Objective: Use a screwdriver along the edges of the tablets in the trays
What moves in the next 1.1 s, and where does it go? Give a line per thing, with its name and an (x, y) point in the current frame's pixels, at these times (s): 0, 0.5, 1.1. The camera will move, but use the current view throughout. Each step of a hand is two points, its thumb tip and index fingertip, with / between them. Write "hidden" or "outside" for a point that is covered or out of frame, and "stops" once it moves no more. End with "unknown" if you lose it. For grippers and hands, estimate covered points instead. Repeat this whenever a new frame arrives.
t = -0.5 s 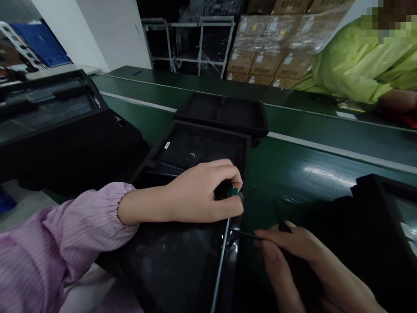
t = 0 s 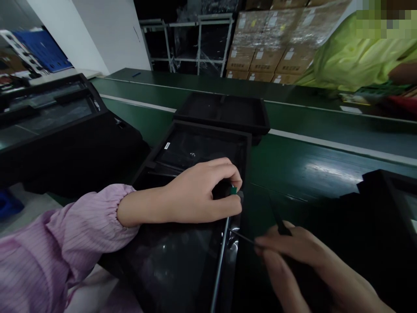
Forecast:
black tablet: (176, 256) (162, 196) (164, 189)
thin screwdriver: (250, 241) (230, 201) hidden
left hand: (234, 198)/(233, 196) (225, 213)/(228, 205) (189, 155)/(195, 169)
right hand: (262, 247)/(258, 254) (266, 188)/(242, 191) (223, 154)/(224, 160)

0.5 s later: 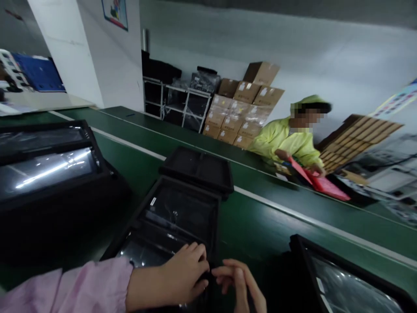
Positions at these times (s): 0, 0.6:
black tablet: (150, 259) (160, 259)
left hand: (207, 282)/(210, 272) (185, 227)/(187, 238)
right hand: (238, 264)/(222, 262) (207, 216)/(208, 223)

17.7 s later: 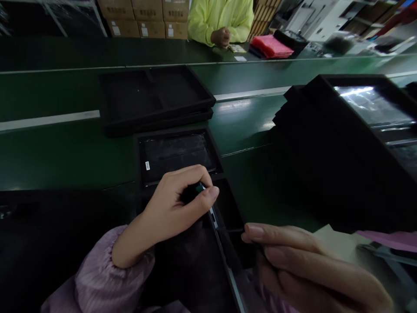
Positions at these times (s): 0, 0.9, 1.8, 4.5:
black tablet: (189, 261) (189, 234) (117, 223) hidden
black tablet: (176, 156) (176, 156) (146, 153) (131, 203)
left hand: (217, 185)/(209, 202) (205, 207)/(209, 198) (124, 107)/(136, 112) (152, 144)/(154, 149)
right hand: (282, 277)/(262, 283) (208, 157)/(209, 167) (153, 169)/(155, 190) unknown

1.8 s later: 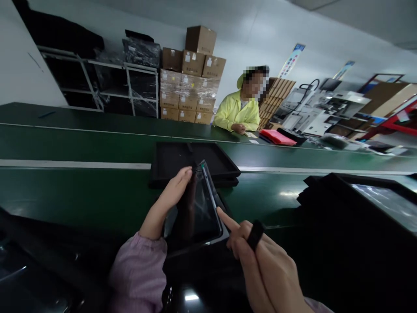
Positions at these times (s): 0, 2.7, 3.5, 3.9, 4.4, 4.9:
black tablet: (194, 209) (206, 265) (206, 269) (207, 267) stops
thin screwdriver: hidden hidden (253, 240) (253, 234) (255, 235) (244, 262)
black tweezers: (254, 237) hidden (287, 261) (288, 251) (291, 253) (277, 298)
left hand: (192, 171)/(194, 173) (233, 214)/(236, 219) (239, 215)/(239, 222) (239, 219)/(241, 226) (239, 217)/(241, 224) (237, 209)/(240, 215)

